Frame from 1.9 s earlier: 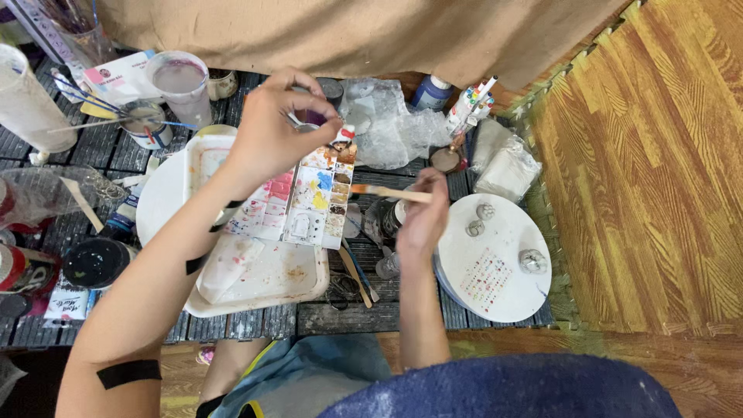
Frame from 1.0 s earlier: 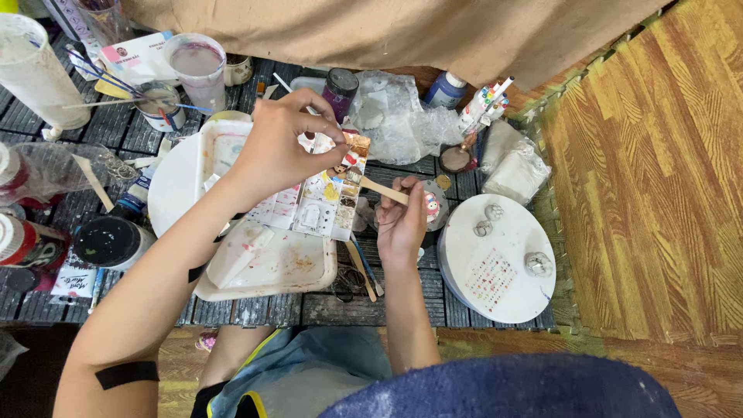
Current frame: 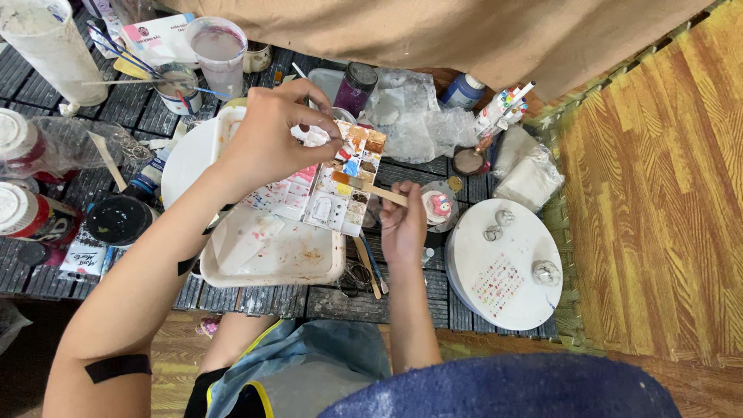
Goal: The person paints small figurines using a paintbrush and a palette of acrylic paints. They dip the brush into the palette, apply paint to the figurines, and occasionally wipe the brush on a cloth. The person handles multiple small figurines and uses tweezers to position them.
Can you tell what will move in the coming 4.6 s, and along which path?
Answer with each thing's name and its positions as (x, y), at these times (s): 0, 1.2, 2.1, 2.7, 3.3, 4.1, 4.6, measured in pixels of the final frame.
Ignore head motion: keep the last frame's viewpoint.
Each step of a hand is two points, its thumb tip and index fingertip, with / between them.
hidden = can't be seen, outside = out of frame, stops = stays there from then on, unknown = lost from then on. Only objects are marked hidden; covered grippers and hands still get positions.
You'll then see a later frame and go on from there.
small bear figurine keychain: (345, 152) (339, 156) (274, 151) (236, 179) (230, 181) (235, 182) (234, 186)
flat wooden brush with orange bristles: (370, 188) (366, 185) (382, 202) (329, 189) (311, 169) (316, 155) (326, 146)
white folding paint palette: (319, 180) (315, 180) (313, 165) (314, 156) (314, 160) (310, 152) (296, 134)
paint-stained white tray: (275, 215) (275, 215) (275, 215) (264, 200) (264, 204) (273, 196) (274, 190)
left hand: (336, 146)/(337, 135) (330, 153)/(328, 143) (269, 145)/(264, 134) (229, 180)/(222, 169) (224, 182)/(215, 172) (227, 187)/(221, 177) (226, 188)/(219, 177)
right hand: (420, 188)/(405, 189) (408, 184)/(392, 184) (398, 198)/(393, 194) (353, 176)/(352, 164) (323, 141)/(317, 133) (325, 130)/(320, 122) (340, 123)/(336, 118)

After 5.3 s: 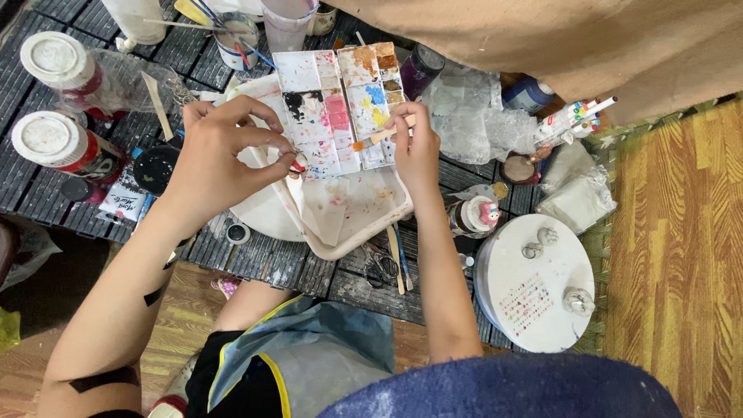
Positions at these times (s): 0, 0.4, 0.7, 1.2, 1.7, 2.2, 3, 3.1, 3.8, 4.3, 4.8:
small bear figurine keychain: (297, 166) (298, 167) (300, 169) (379, 174) (444, 195) (488, 200) (513, 201) (508, 200) (516, 203) (521, 198) (506, 200)
flat wooden brush with orange bristles: (383, 134) (379, 139) (390, 140) (441, 214) hidden hidden (550, 237) (538, 241) (549, 215) (570, 207) (563, 204)
white folding paint palette: (342, 110) (342, 110) (343, 110) (357, 116) stops
left hand: (290, 167)/(286, 155) (290, 168)/(286, 157) (293, 169)/(289, 158) (370, 174)/(372, 161) (443, 197)/(443, 185) (478, 203)/(479, 193) (516, 203)/(517, 191) (515, 201)/(517, 189) (519, 203)/(522, 193) (515, 201)/(517, 190) (496, 203)/(496, 192)
right hand: (400, 117)/(398, 111) (396, 122)/(395, 115) (406, 127)/(405, 120) (453, 172)/(427, 154) (444, 201)/(449, 187) (524, 198)/(532, 194) (512, 210)/(508, 199) (509, 211)/(502, 200) (517, 208)/(517, 204) (544, 191)/(544, 188) (533, 187)/(538, 184)

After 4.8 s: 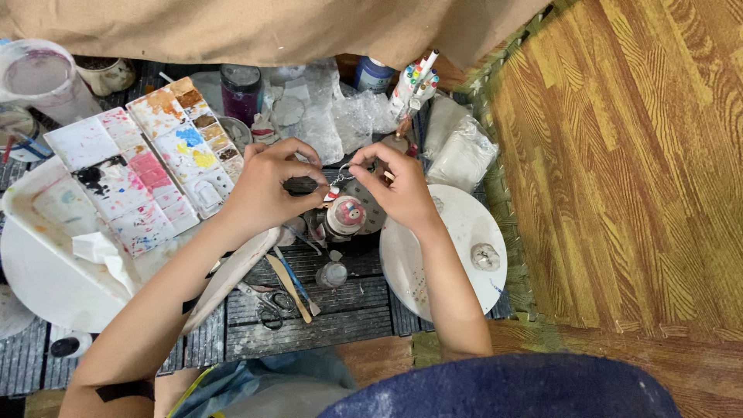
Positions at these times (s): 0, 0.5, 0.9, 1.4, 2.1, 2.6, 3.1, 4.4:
small bear figurine keychain: (331, 194) (176, 289) (96, 337) (80, 345) (150, 271) (152, 254) outside outside
flat wooden brush with orange bristles: (388, 176) (316, 202) hidden hidden hidden hidden hidden (241, 281)
left hand: (324, 200)/(320, 189) (264, 237)/(262, 224) (218, 280)/(216, 259) (196, 292)/(194, 278) (227, 243)/(224, 236) (218, 234)/(215, 228) (145, 267)/(143, 250) (91, 353)/(49, 344)
right hand: (353, 171)/(357, 166) (274, 200)/(276, 192) (209, 260)/(213, 250) (218, 261)/(217, 252) (240, 229)/(244, 223) (241, 223)/(243, 216) (243, 217)/(248, 208) (267, 307)/(256, 298)

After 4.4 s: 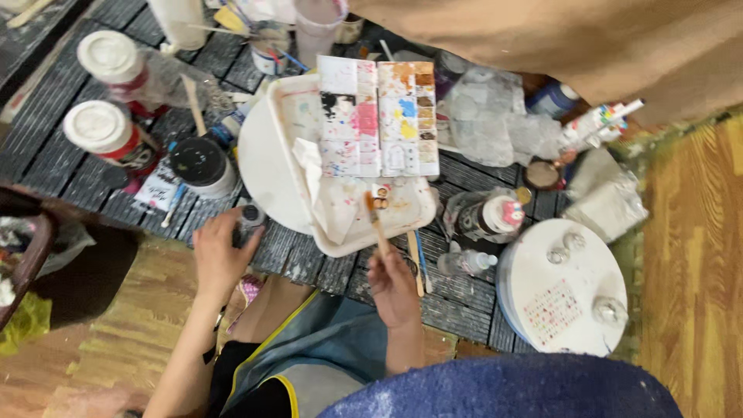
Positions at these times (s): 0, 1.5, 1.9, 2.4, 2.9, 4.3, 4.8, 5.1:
flat wooden brush with orange bristles: (378, 226) (424, 208) (431, 219) (450, 214) (450, 216) (437, 207) stops
white folding paint palette: (377, 118) (390, 164) (387, 181) (379, 207) (368, 232) (380, 229) (387, 235) (389, 241)
paint-stained white tray: (348, 174) (350, 204) (342, 220) (322, 224) (305, 225) (316, 233) (322, 235) (329, 241)
small translucent glue bottle: hidden hidden hidden hidden (182, 225) (182, 225) (187, 207) (169, 233)
blue and white paint tube: (229, 125) (250, 134) (251, 132) (243, 112) hidden (224, 145) stops
left hand: (260, 230)/(240, 209) (280, 177)/(265, 133) (274, 187)/(269, 141) (265, 163)/(281, 122) (300, 116)/(306, 118) (201, 220)/(184, 194) (180, 206)/(176, 177) (158, 211)/(122, 187)
right hand: (391, 258)/(383, 246) (404, 226)/(398, 235) (409, 231)/(408, 240) (423, 233)/(419, 238) (425, 233)/(422, 237) (413, 232)/(412, 236) stops

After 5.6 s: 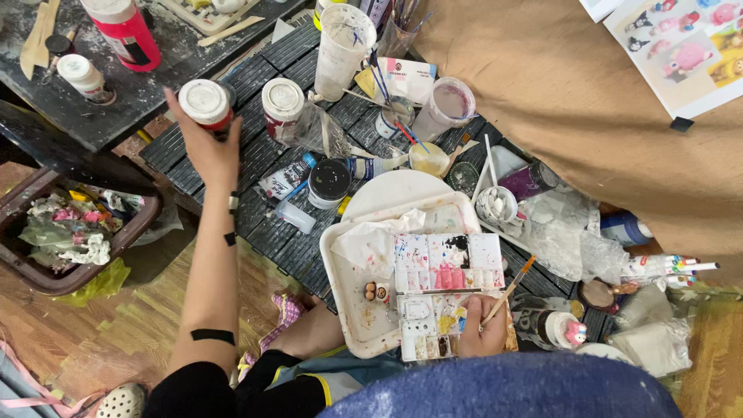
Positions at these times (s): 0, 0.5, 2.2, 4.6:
flat wooden brush with orange bristles: (507, 290) (511, 294) (549, 374) (554, 392)
white folding paint palette: (450, 295) (450, 298) (464, 249) (464, 249)
paint-stained white tray: (398, 275) (395, 279) (390, 199) (390, 199)
small clear spray bottle: hidden hidden (524, 347) (535, 362)
left hand: (242, 121)/(165, 92) (300, 219)/(286, 187) (379, 258)/(392, 228) unknown
right hand: (476, 301)/(473, 302) (476, 306)/(475, 307) (497, 342)/(532, 353) (512, 360)/(540, 372)

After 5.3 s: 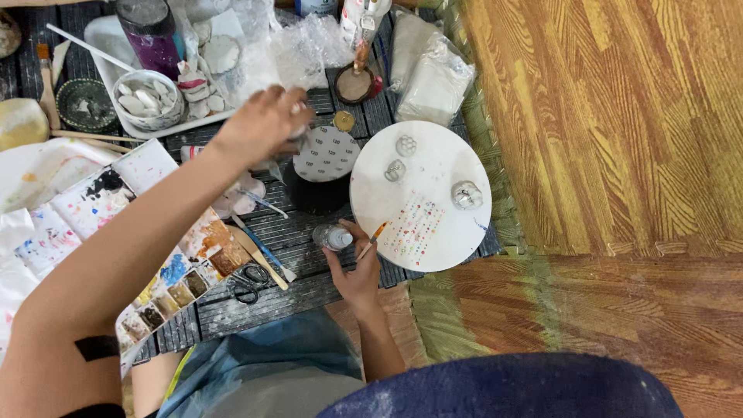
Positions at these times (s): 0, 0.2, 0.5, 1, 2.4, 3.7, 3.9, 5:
flat wooden brush with orange bristles: (370, 242) (371, 243) (400, 273) (452, 328) (269, 270) (222, 299) (209, 339) (201, 308)
dark bottle topped with pink figurine: (295, 125) (298, 110) (285, 105) stops
small clear spray bottle: (332, 237) (336, 238) (333, 222) stops
clear sheet of colored gem stickers: (412, 229) (412, 229) (413, 228) (366, 252) (143, 363) (152, 377) (139, 379) (124, 360)
left hand: (293, 150)/(309, 114) (304, 141)/(314, 95) (358, 170)/(373, 143) (346, 268)/(353, 257) (174, 357)/(171, 348) (166, 361)/(161, 348) (159, 363)/(156, 353) (159, 368)/(147, 359)
right hand: (327, 249)/(350, 230) (329, 250)/(354, 233) (393, 257)/(428, 243) (385, 286)/(407, 302) (210, 331)/(239, 317) (169, 344)/(202, 343) (158, 356)/(190, 365) (157, 358)/(186, 352)

